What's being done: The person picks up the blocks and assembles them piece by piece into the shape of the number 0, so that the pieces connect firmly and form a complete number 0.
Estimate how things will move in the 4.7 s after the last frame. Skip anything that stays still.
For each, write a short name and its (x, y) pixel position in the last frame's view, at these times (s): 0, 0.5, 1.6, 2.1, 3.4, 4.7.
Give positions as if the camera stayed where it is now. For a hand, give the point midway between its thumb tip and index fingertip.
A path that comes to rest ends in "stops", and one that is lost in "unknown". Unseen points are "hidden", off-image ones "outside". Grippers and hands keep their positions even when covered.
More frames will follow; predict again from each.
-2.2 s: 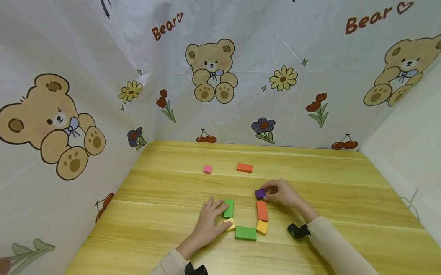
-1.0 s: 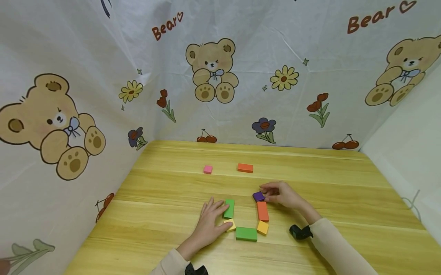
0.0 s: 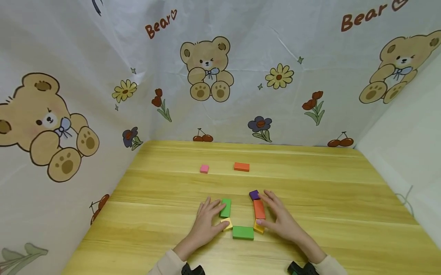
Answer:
small pink square block: (204, 169) (204, 169) (204, 169) (204, 169) (205, 169) (224, 183)

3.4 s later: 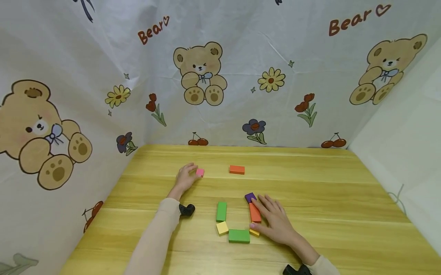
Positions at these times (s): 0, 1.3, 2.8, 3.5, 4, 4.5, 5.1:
small pink square block: (201, 173) (219, 186) (225, 197) stops
left hand: (201, 171) (222, 185) (227, 196) (226, 193) (226, 196) (228, 209) (228, 212)

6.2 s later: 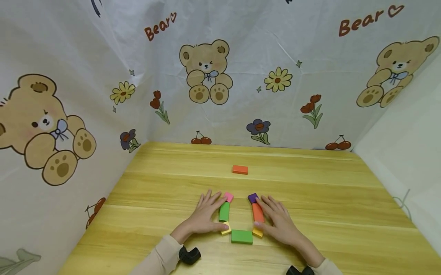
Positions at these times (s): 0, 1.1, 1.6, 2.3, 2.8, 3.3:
orange rectangular block: (240, 170) (240, 170) (240, 170) (242, 176) (242, 186) (241, 191)
right hand: (259, 211) (249, 166) (248, 171) (249, 176) (250, 187) (249, 191)

